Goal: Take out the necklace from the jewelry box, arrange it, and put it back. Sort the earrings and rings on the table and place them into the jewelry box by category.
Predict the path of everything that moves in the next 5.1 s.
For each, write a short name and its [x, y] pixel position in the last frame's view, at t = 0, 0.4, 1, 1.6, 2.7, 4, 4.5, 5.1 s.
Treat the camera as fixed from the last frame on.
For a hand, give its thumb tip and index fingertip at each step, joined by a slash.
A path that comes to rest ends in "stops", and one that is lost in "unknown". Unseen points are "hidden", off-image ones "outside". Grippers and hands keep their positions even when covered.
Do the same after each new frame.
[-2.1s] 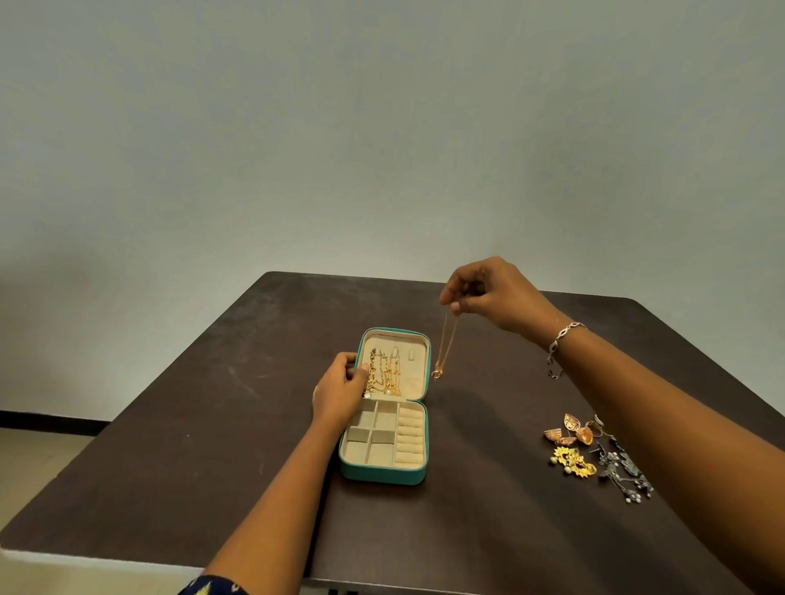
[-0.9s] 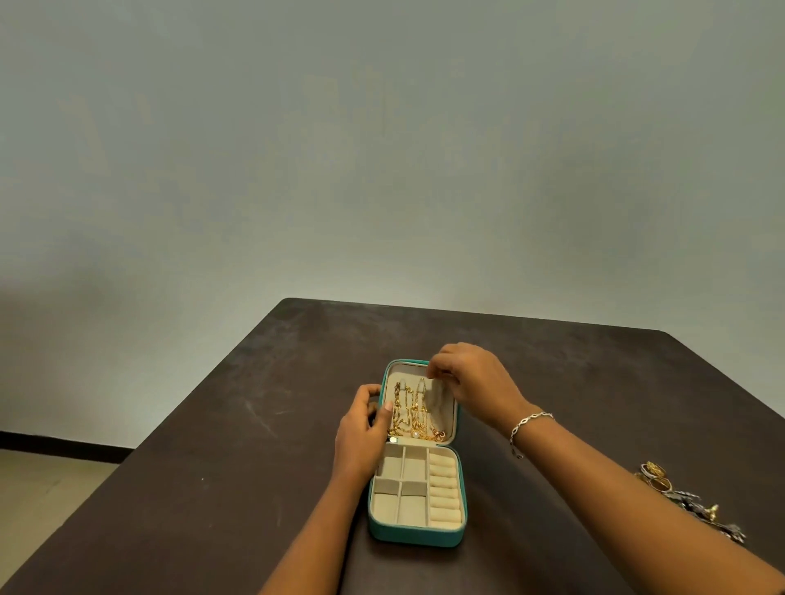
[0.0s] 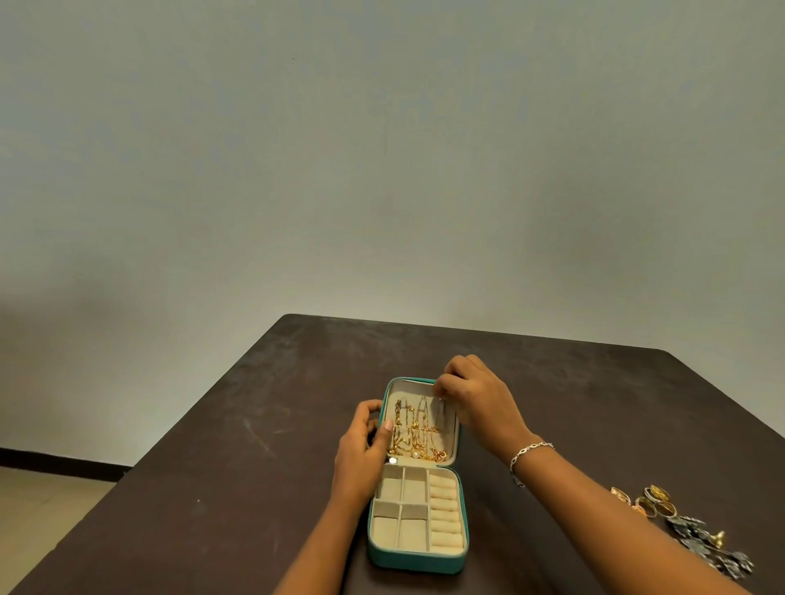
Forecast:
teal jewelry box: [418, 475] [418, 470] [419, 478] [492, 480] [494, 488] stops
thin gold pendant necklace: [439, 434] [514, 452] stops
gold ring: [659, 494] [659, 494] [659, 494] [659, 494] [659, 494] [490, 487] [491, 489] [518, 475]
left hand: [391, 420]/[394, 408] [391, 420]/[392, 401] [370, 428]/[393, 420] [454, 431]/[478, 428] [503, 492]/[457, 435] [498, 495]/[486, 491] [481, 491]/[484, 489] [474, 490]/[478, 483]
right hand: [438, 414]/[439, 396] [466, 402]/[458, 390] [457, 429]/[443, 423] [524, 427]/[508, 423] [660, 480]/[648, 471] [500, 486]/[498, 484] [496, 498]/[490, 482] [524, 473]/[515, 463]

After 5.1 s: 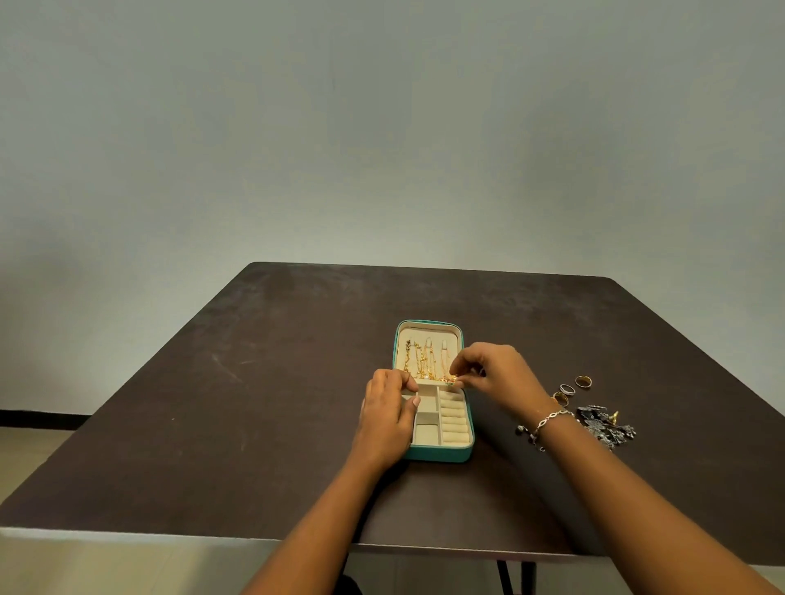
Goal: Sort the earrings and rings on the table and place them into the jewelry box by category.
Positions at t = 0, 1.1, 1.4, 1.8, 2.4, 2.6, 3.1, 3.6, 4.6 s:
gold ring: [453, 379] [450, 396] stops
gold ring: [584, 382] [584, 382] [584, 382] [584, 382] [584, 382] [585, 381] [502, 356] [424, 388] [452, 394]
right hand: [456, 376]/[449, 369] [453, 389]/[443, 385] [445, 390]/[440, 383] [458, 386]/[452, 377] [587, 372]/[586, 370] [576, 377]/[582, 378] [499, 354]/[504, 356] [430, 393]/[428, 387] [453, 385]/[447, 377]

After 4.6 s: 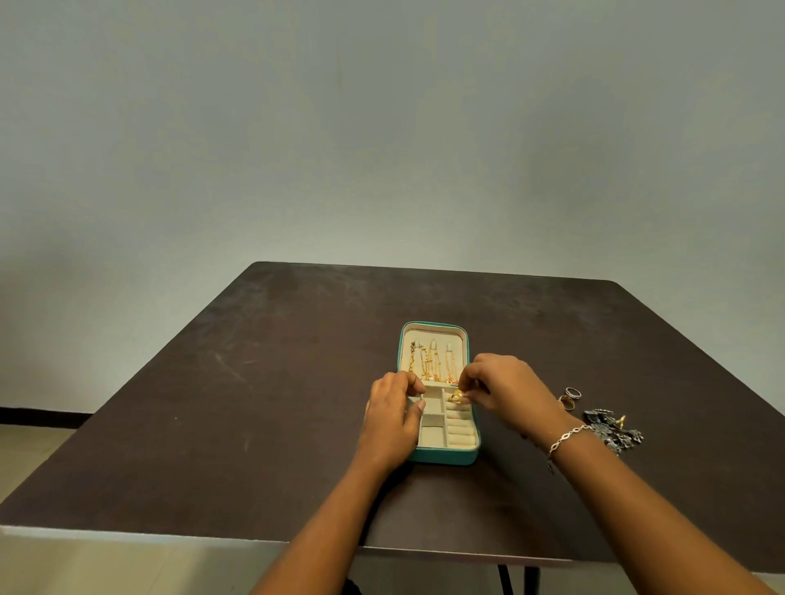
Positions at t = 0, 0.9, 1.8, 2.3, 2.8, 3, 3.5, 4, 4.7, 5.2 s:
gold ring: [567, 402] [567, 402] [567, 402] [567, 402] [547, 383] [540, 376] [428, 395] [428, 404] [424, 400] [456, 411]
right hand: [459, 387]/[452, 379] [456, 399]/[442, 384] [465, 399]/[452, 397] [561, 377]/[552, 373] [566, 387]/[558, 389] [543, 368]/[541, 369] [434, 395]/[438, 392] [434, 401]/[428, 390] [426, 399]/[424, 393] [458, 405]/[452, 399]

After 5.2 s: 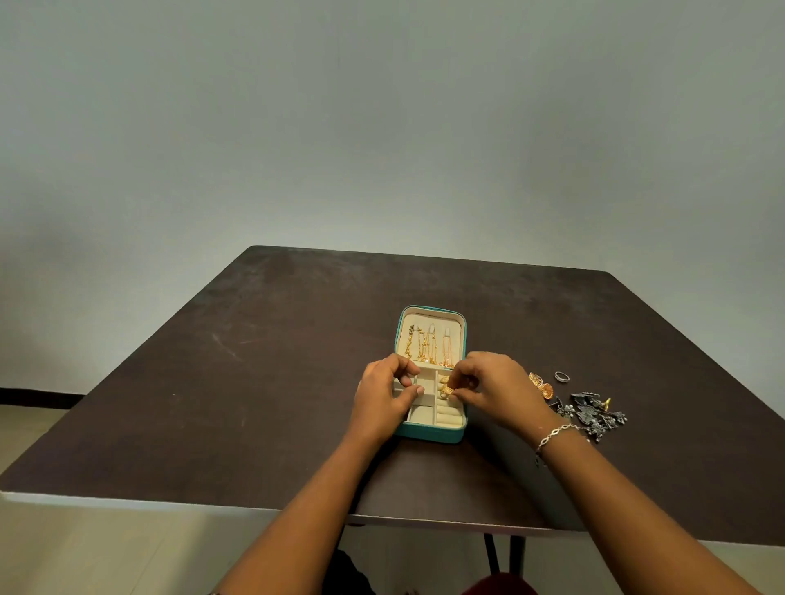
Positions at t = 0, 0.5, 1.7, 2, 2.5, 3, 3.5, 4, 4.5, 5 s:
gold ring: [606, 404] [606, 404] [606, 404] [606, 404] [614, 400] [477, 376] [433, 384] [433, 382] [447, 382] [449, 402]
right hand: [450, 386]/[445, 380] [443, 383]/[442, 375] [519, 382]/[516, 380] [619, 386]/[611, 379] [613, 403]/[603, 397] [477, 374]/[475, 369] [437, 380]/[435, 380] [440, 388]/[431, 378] [444, 377]/[440, 370] [446, 393]/[441, 385]

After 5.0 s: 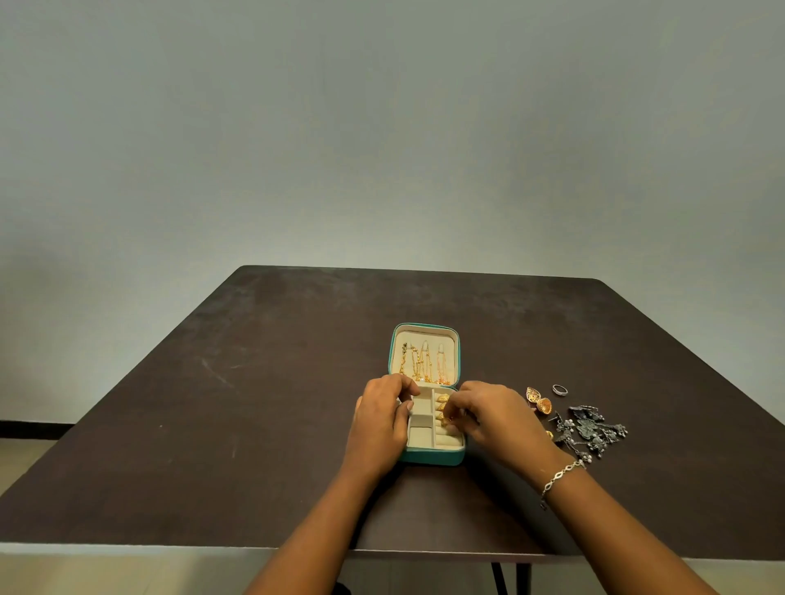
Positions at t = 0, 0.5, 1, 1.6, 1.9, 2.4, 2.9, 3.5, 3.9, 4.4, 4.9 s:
silver ring: [559, 390] [559, 390] [559, 390] [559, 390] [557, 389] [475, 373] [426, 405] [449, 409] [449, 432] stops
right hand: [443, 413]/[438, 405] [445, 416]/[439, 411] [464, 420]/[446, 422] [563, 383]/[558, 377] [555, 389]/[558, 389] [476, 369]/[475, 372] [432, 399]/[427, 394] [450, 407]/[448, 403] [449, 425]/[446, 423] [476, 440]/[451, 433] [480, 438]/[452, 427]

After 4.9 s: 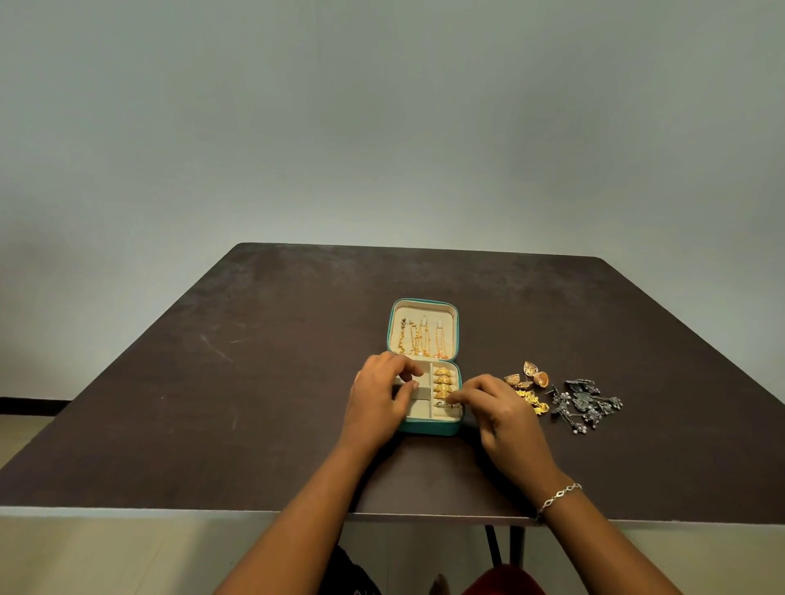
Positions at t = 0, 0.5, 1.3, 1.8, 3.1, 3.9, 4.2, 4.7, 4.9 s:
rose-gold leaf and bell earring: [536, 374] [536, 374] [536, 374] [536, 374] [534, 370] [537, 368] [558, 364] stops
left hand: [414, 378]/[419, 372] [414, 378]/[419, 371] [410, 368]/[411, 367] [463, 371]/[461, 369] [530, 371]/[523, 357] [505, 379]/[519, 372] [523, 393]/[528, 390] [519, 387]/[520, 380] [522, 396]/[526, 396]
right hand: [477, 410]/[450, 400] [480, 410]/[450, 401] [496, 405]/[474, 391] [594, 394]/[582, 387] [543, 379]/[537, 375] [531, 359]/[525, 353] [557, 351]/[557, 347] [559, 366]/[556, 352] [556, 369]/[551, 348]

